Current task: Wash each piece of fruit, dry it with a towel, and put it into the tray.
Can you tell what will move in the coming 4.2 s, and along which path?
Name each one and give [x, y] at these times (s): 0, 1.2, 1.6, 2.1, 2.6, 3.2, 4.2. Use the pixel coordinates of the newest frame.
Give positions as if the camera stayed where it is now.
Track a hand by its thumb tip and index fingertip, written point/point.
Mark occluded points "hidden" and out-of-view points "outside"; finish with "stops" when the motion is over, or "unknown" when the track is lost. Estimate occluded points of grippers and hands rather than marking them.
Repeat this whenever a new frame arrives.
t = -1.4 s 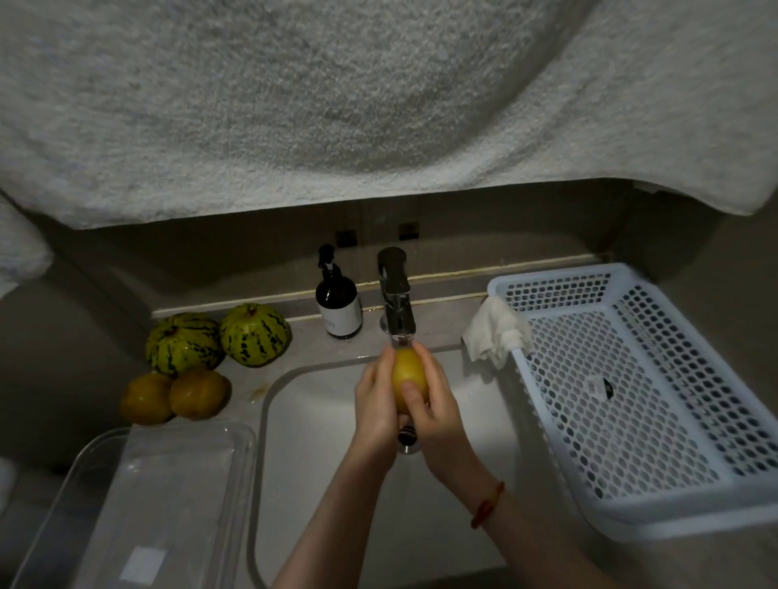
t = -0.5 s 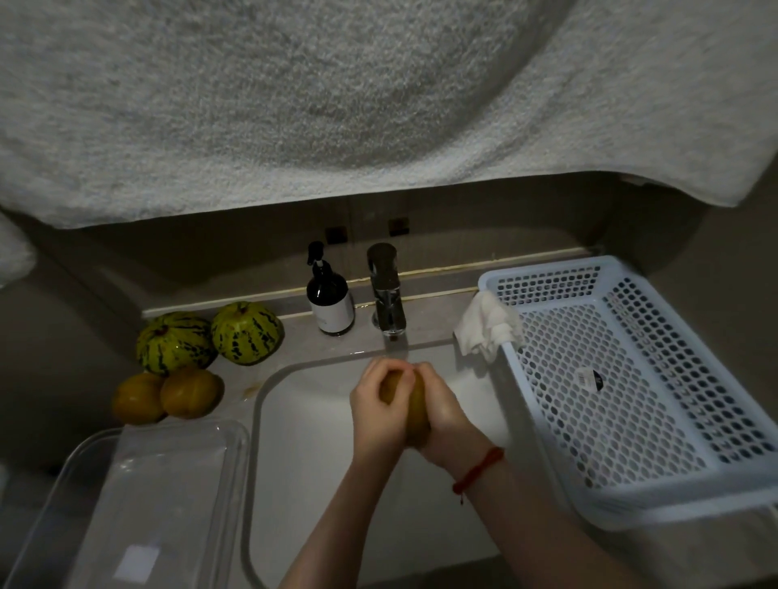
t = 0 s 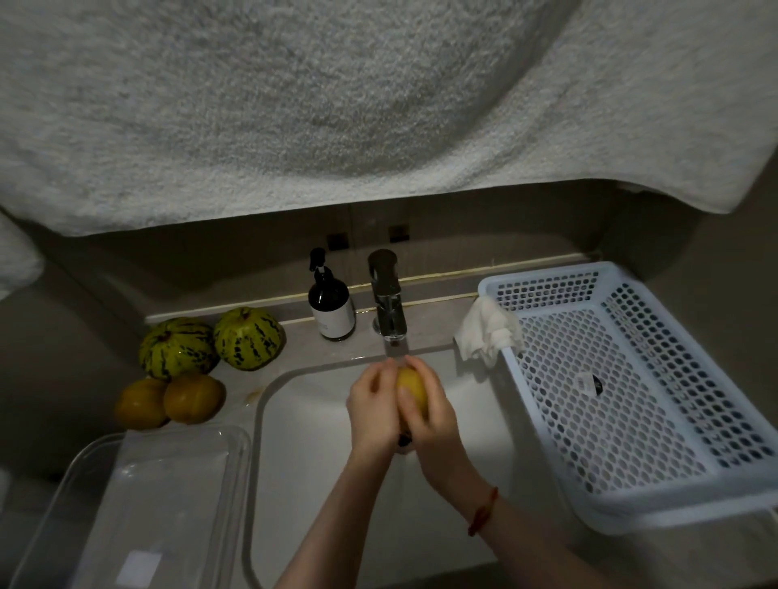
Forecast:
yellow-orange citrus fruit: [407, 396] [385, 395] [368, 412] [353, 400] [349, 397] [392, 381] [387, 377]
left hand: [391, 360]/[403, 361] [375, 365]/[390, 376] [354, 382]/[358, 399] [341, 369]/[345, 388] [337, 367]/[342, 386] [381, 349]/[390, 365] [382, 345]/[391, 352]
right hand: [400, 381]/[396, 358] [383, 400]/[375, 363] [392, 309]/[381, 320] [378, 302]/[374, 298] [378, 294]/[374, 288] [406, 357]/[396, 359] [387, 351]/[379, 349]

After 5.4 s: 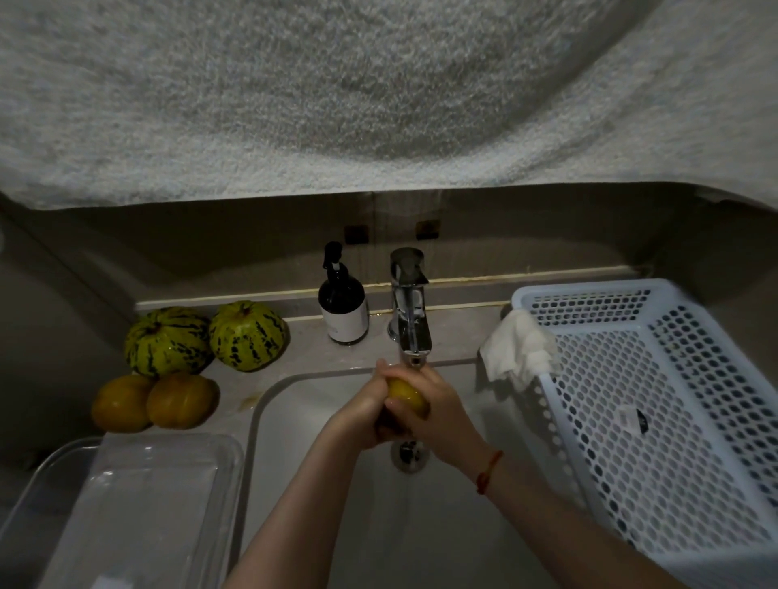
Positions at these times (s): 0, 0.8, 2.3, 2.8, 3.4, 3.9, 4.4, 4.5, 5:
yellow-orange citrus fruit: [404, 402] [414, 395] [411, 390] [418, 388] [413, 394] [423, 400] [404, 386] [407, 392] [413, 389]
left hand: [390, 355]/[420, 386] [395, 352]/[406, 364] [394, 353]/[403, 358] [402, 367]/[418, 371] [415, 360]/[417, 356] [419, 362]/[437, 372] [395, 362]/[406, 349] [390, 354]/[411, 356] [400, 359]/[411, 358]
right hand: [385, 395]/[381, 373] [405, 374]/[410, 354] [398, 378]/[401, 357] [395, 399]/[406, 359] [434, 349]/[419, 383] [426, 371]/[419, 359] [411, 357]/[397, 356] [402, 360]/[398, 359] [429, 347]/[417, 372]

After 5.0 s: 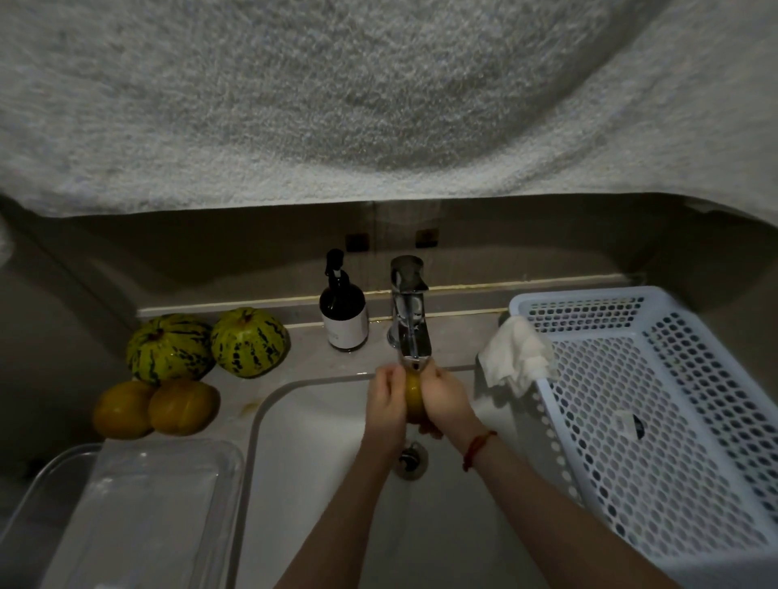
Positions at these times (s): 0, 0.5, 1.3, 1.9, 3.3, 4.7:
left hand: [400, 365]/[411, 364] [386, 359]/[401, 375] [377, 360]/[396, 369] [408, 374]/[405, 357] [383, 363]/[402, 368] [395, 361]/[398, 366]
right hand: [428, 353]/[417, 378] [403, 391]/[403, 365] [394, 383]/[400, 360] [400, 358]/[395, 361] [396, 370]/[398, 359] [414, 379]/[408, 358]

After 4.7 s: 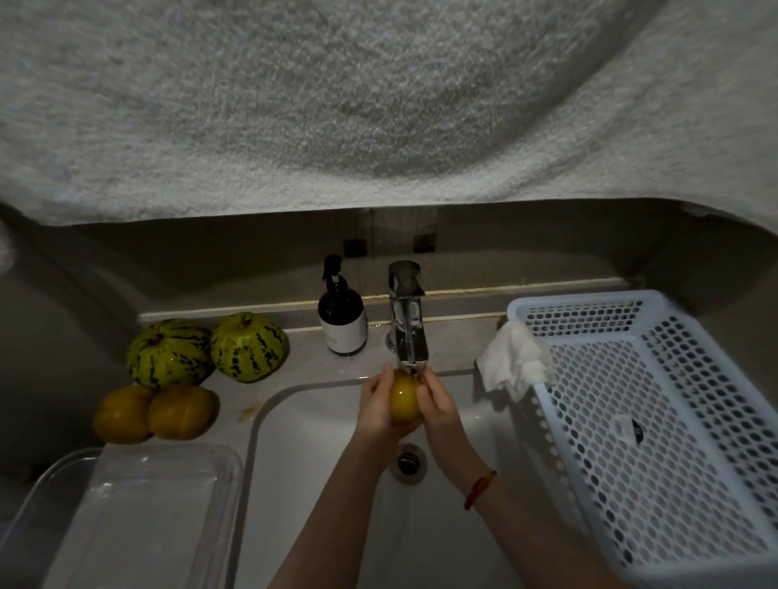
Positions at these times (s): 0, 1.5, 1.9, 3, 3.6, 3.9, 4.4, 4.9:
yellow-orange citrus fruit: [405, 397] [405, 399] [407, 403] [411, 401] [409, 422] [420, 425] [427, 424] [435, 420]
small white cloth: [513, 359] [513, 359] [513, 359] [513, 359] [513, 359] [513, 359] [535, 354] [485, 361]
left hand: [392, 365]/[396, 371] [391, 368]/[420, 381] [398, 371]/[407, 370] [401, 383]/[415, 383] [400, 390]/[404, 399] [403, 393]/[414, 405] [409, 396]/[411, 404] [419, 393]/[423, 404]
right hand: [412, 383]/[406, 362] [392, 387]/[388, 382] [409, 370]/[397, 381] [411, 282]/[424, 289] [439, 349]/[436, 358] [428, 392]/[420, 404] [464, 364]/[474, 327] [495, 344]/[497, 325]

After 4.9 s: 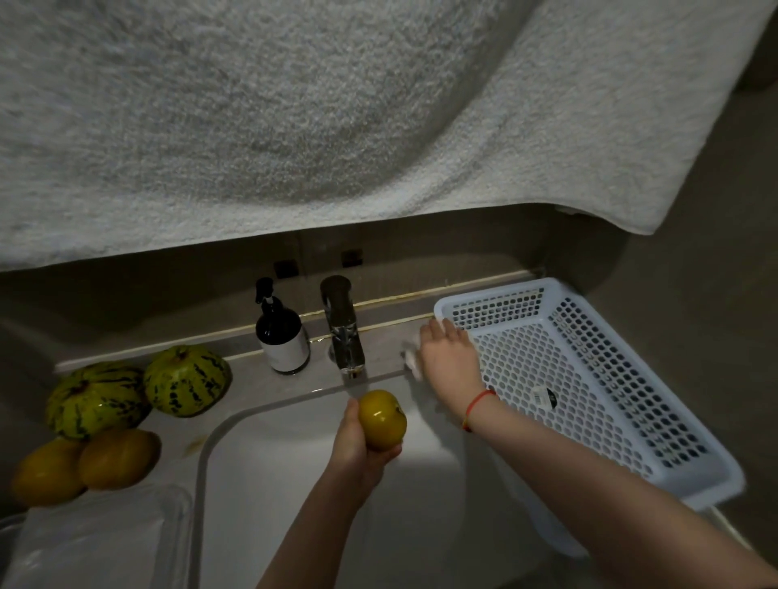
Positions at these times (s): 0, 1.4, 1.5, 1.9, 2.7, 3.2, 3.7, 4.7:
yellow-orange citrus fruit: [381, 419] hidden hidden [399, 441] [405, 410] [422, 410] [391, 422] [407, 448]
small white cloth: [416, 357] [451, 416] [460, 418] [441, 413] [434, 414] [420, 480] [407, 497] [376, 492]
left hand: [362, 396]/[368, 406] [407, 401]/[420, 401] [429, 414]/[438, 408] [354, 363]/[435, 374] [401, 353]/[419, 378] [350, 377]/[354, 372] unknown
right hand: [425, 341]/[426, 324] [412, 291]/[443, 323] [427, 297]/[455, 317] [445, 325]/[460, 325] [440, 374]/[414, 371] [441, 392]/[428, 389] [431, 377]/[417, 377] [389, 497]/[385, 386]

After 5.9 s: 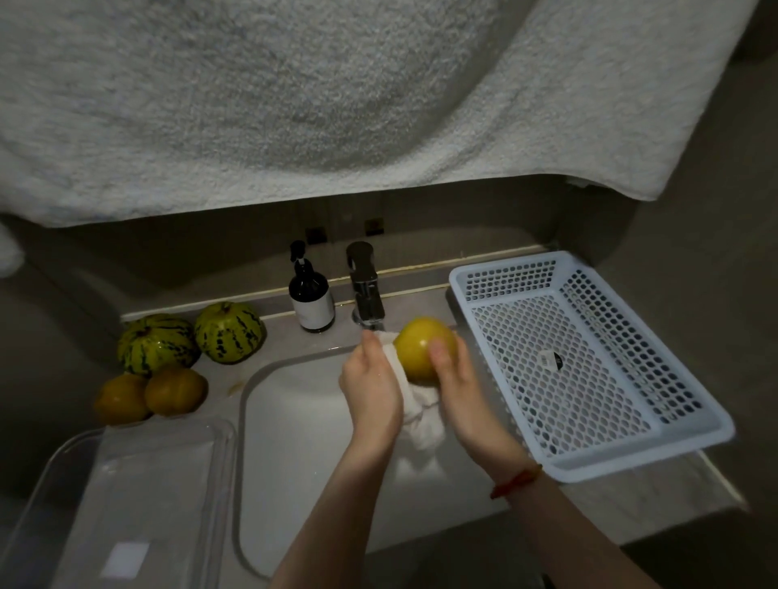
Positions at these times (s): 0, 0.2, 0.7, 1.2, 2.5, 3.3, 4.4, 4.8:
yellow-orange citrus fruit: [425, 350] [413, 361] [418, 358] [443, 346] [382, 332] [398, 293] [430, 348] [436, 345]
small white cloth: [413, 398] [400, 400] [433, 404] [454, 381] [449, 360] [444, 379] [446, 353] [465, 354]
left hand: [361, 328]/[391, 344] [373, 318]/[429, 349] [426, 360]/[427, 345] [450, 350]/[438, 305] [361, 303]/[394, 311] [373, 255]/[400, 270] [428, 296]/[457, 308] [437, 302]/[427, 307]
right hand: [424, 344]/[419, 319] [394, 400]/[423, 326] [435, 340]/[459, 286] [460, 312]/[449, 303] [473, 308]/[452, 324] [450, 333]/[434, 341] [433, 311]/[420, 289] [470, 309]/[440, 314]

